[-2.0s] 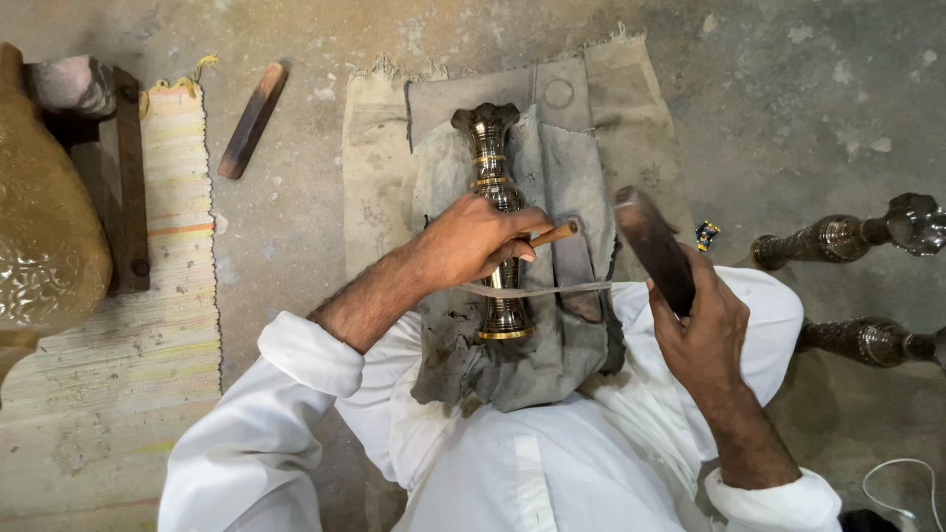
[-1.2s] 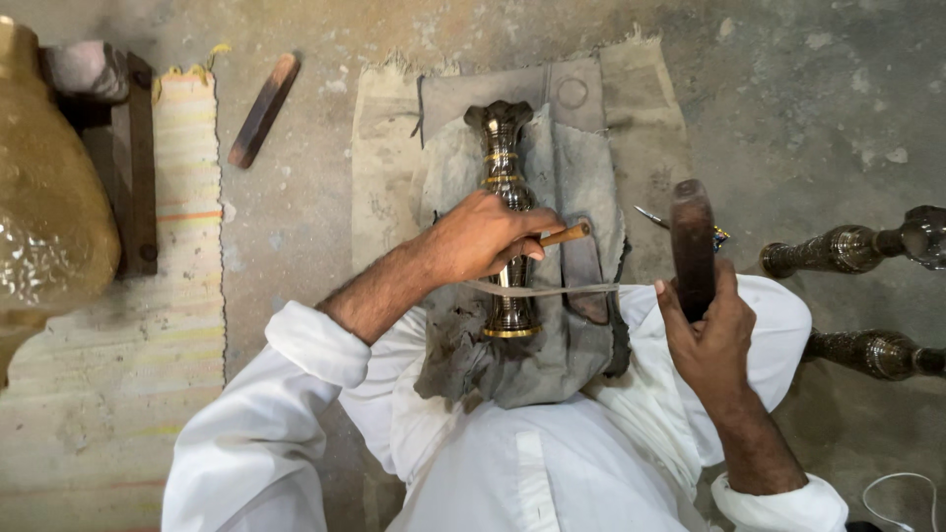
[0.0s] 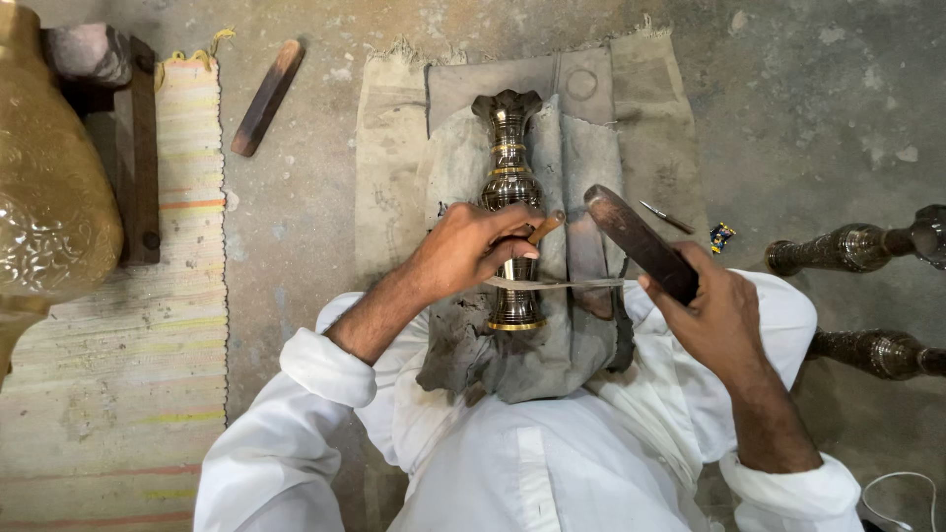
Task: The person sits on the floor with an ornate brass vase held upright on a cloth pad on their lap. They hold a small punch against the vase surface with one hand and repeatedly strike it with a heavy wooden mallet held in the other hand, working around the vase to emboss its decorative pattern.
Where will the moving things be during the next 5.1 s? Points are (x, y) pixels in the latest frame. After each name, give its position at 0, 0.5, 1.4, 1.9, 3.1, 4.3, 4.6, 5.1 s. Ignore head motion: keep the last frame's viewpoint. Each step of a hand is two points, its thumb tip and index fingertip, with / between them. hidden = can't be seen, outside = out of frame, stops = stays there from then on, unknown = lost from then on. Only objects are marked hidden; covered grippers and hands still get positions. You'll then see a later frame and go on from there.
dark wooden mallet stick: (650, 251) (689, 233) (705, 204) (689, 226) (646, 215) (666, 156) (648, 144) (668, 154)
small punch with orange-brown handle: (541, 231) (541, 232) (543, 232) (545, 233) (505, 229) stops
left hand: (534, 252)/(540, 220) (537, 251)/(540, 220) (530, 248)/(539, 219) (527, 248)/(539, 219) (515, 246)/(499, 212) (522, 243)/(501, 224) stops
right hand: (646, 284)/(668, 261) (691, 245)/(687, 214) (678, 237)/(705, 214) (694, 245)/(693, 209) (634, 225)/(649, 202) (648, 157)/(646, 141) (650, 162)/(649, 135) (660, 167)/(641, 139)

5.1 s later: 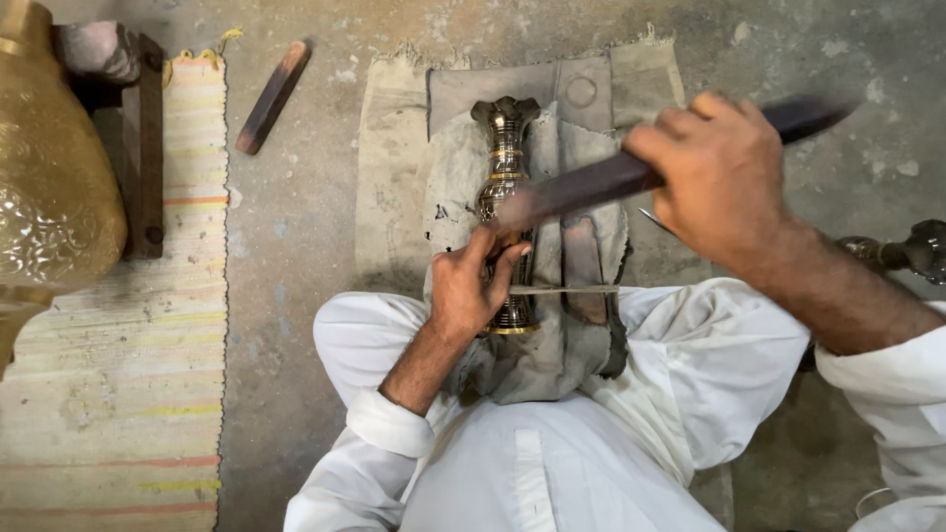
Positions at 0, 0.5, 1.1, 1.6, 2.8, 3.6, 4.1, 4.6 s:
dark wooden mallet stick: (665, 163) (684, 158) (668, 195) (681, 195) (714, 139) (698, 207) (547, 351) (595, 301)
small punch with orange-brown handle: (504, 236) (504, 236) (507, 221) (543, 219) (549, 213) (543, 218) (476, 262) (468, 183)
left hand: (522, 247)/(501, 225) (523, 248)/(501, 231) (531, 239)/(522, 197) (542, 240)/(536, 210) (545, 236)/(540, 206) (544, 239)/(541, 206) (504, 273)/(487, 256) (483, 204)/(476, 166)
right hand: (657, 175)/(638, 147) (675, 161)/(656, 147) (663, 220)/(669, 198) (678, 208)/(683, 182) (660, 187)/(679, 174) (692, 223)/(686, 195) (541, 352)/(542, 321) (569, 328)/(582, 316)

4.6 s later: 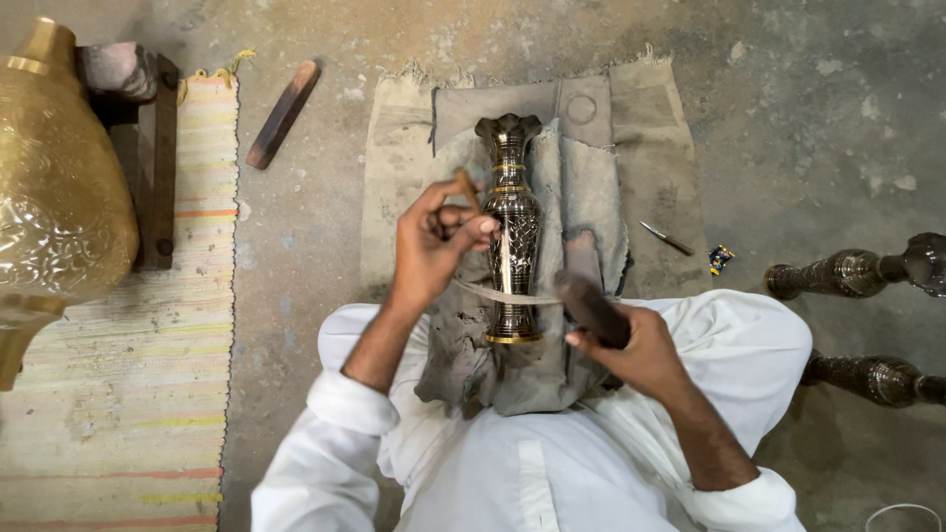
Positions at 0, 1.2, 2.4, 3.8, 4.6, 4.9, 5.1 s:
dark wooden mallet stick: (597, 313) (668, 149) (708, 127) (707, 141) (620, 241) (635, 206) (653, 194)
small punch with orange-brown handle: (471, 197) (544, 176) (555, 175) (556, 182) (470, 158) (510, 184) (506, 186)
left hand: (487, 217)/(480, 180) (545, 203)/(539, 163) (552, 201)/(552, 162) (550, 206)/(556, 166) (486, 184)/(479, 148) (517, 206)/(509, 161) (518, 206)/(505, 162)
right hand: (571, 340)/(585, 328) (658, 191)/(675, 169) (671, 182)/(691, 162) (679, 190)/(694, 170) (604, 279)/(611, 263) (612, 247)/(616, 231) (641, 214)/(655, 195)

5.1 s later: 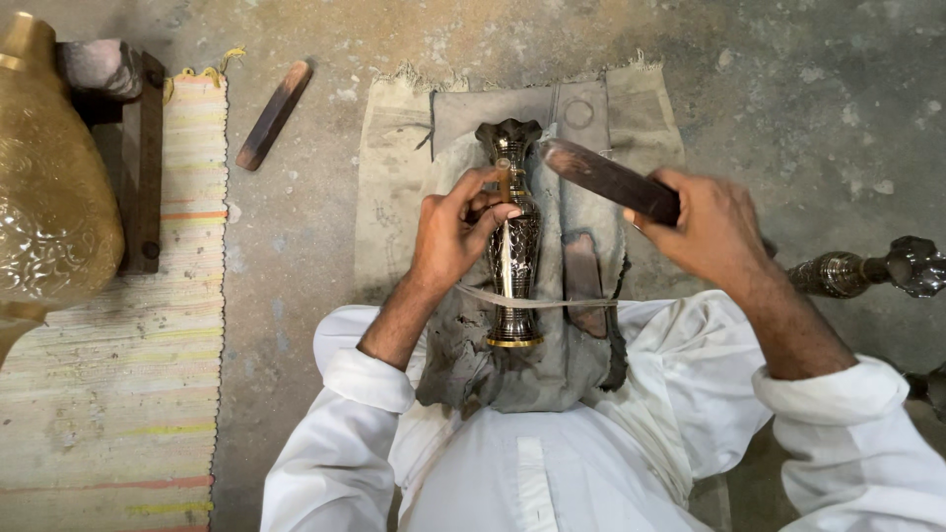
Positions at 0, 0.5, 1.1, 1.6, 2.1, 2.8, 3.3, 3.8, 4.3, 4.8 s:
dark wooden mallet stick: (647, 198) (670, 126) (635, 90) (660, 106) (649, 110) (672, 118) (684, 144) (651, 273) (642, 303) (633, 309)
small punch with orange-brown handle: (504, 189) (505, 185) (506, 185) (502, 183) (503, 182) (506, 183) (492, 183) (598, 327) (507, 188) (547, 198)
left hand: (515, 209)/(503, 166) (516, 203)/(498, 161) (512, 205)/(499, 161) (516, 202)/(497, 156) (516, 200)/(497, 157) (519, 199)/(506, 158) (506, 200)/(495, 159) (578, 352)/(588, 319) (515, 215)/(512, 180) (543, 227)/(553, 190)
right hand: (635, 217)/(649, 198) (645, 145)/(638, 112) (652, 145)/(646, 113) (654, 127)/(661, 97) (648, 135)/(639, 105) (646, 134)/(647, 97) (668, 167)/(656, 132) (620, 291)/(628, 282) (622, 305)/(615, 295) (607, 320)/(606, 304)

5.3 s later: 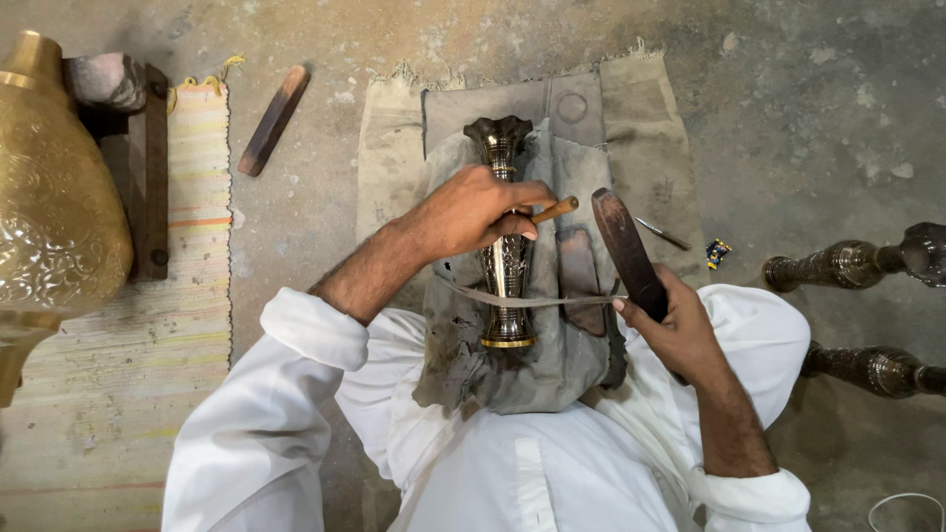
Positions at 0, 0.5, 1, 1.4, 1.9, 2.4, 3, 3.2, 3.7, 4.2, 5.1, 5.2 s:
dark wooden mallet stick: (639, 276) (666, 242) (697, 211) (694, 228) (684, 235) (673, 245) (711, 128) (692, 98) (659, 123) (681, 142) (678, 140) (672, 138)
small punch with orange-brown handle: (550, 213) (556, 210) (557, 209) (559, 211) (560, 213) (549, 207) (520, 193) (507, 189) stops
left hand: (538, 234)/(552, 202) (544, 235)/(555, 200) (544, 232)/(555, 200) (542, 236)/(555, 203) (544, 233)/(560, 205) (536, 225)/(545, 204) (519, 218)/(517, 181) (514, 213)/(504, 174) (514, 205)/(502, 171) (514, 209)/(502, 176) (517, 212)/(508, 174) (512, 211)/(508, 170)
right hand: (615, 303)/(627, 285) (668, 263)/(683, 218) (662, 249)/(683, 224) (668, 249)/(695, 227) (674, 268)/(691, 233) (676, 270)/(680, 227) (663, 173)/(687, 158) (666, 143)/(697, 127) (668, 151)/(656, 117) (669, 153)/(662, 129) stops

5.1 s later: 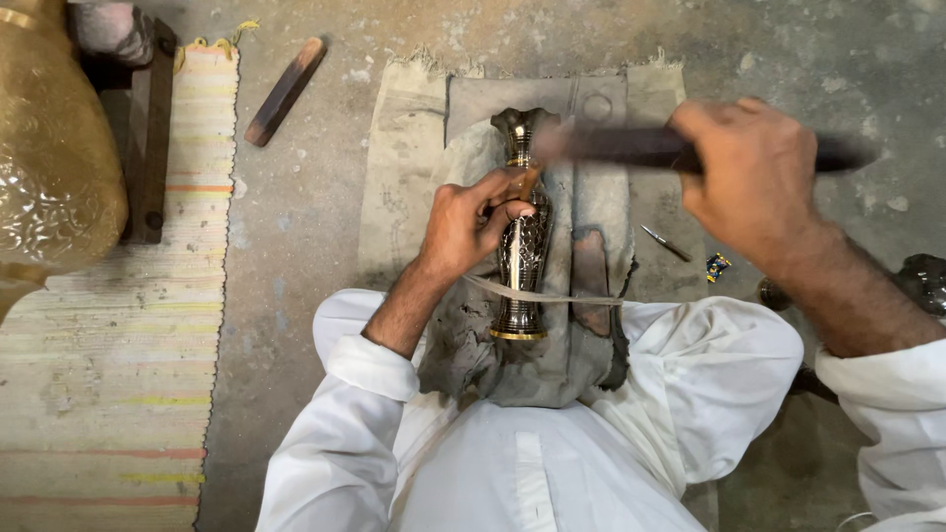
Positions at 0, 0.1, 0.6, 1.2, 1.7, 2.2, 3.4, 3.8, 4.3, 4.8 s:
dark wooden mallet stick: (698, 151) (692, 149) (677, 136) (665, 135) (687, 149) (683, 139) (653, 196) (646, 201) (647, 128) (653, 127)
small punch with orange-brown handle: (526, 186) (526, 187) (529, 186) (525, 186) (519, 186) (525, 185) (480, 170) (504, 190) stops
left hand: (530, 208)/(525, 168) (524, 206)/(526, 165) (525, 208)/(528, 167) (528, 209)/(521, 169) (521, 205)/(512, 168) (527, 209)/(518, 172) (495, 195)/(482, 168) (521, 212)/(502, 176) stops
right hand: (687, 163)/(682, 132) (683, 158)/(688, 135) (692, 163)/(692, 144) (673, 159)/(681, 136) (675, 163)/(667, 133) (670, 148)/(678, 123) (646, 244)/(660, 222) (647, 234)/(661, 212) (644, 149)/(617, 111) (625, 147)/(602, 104)

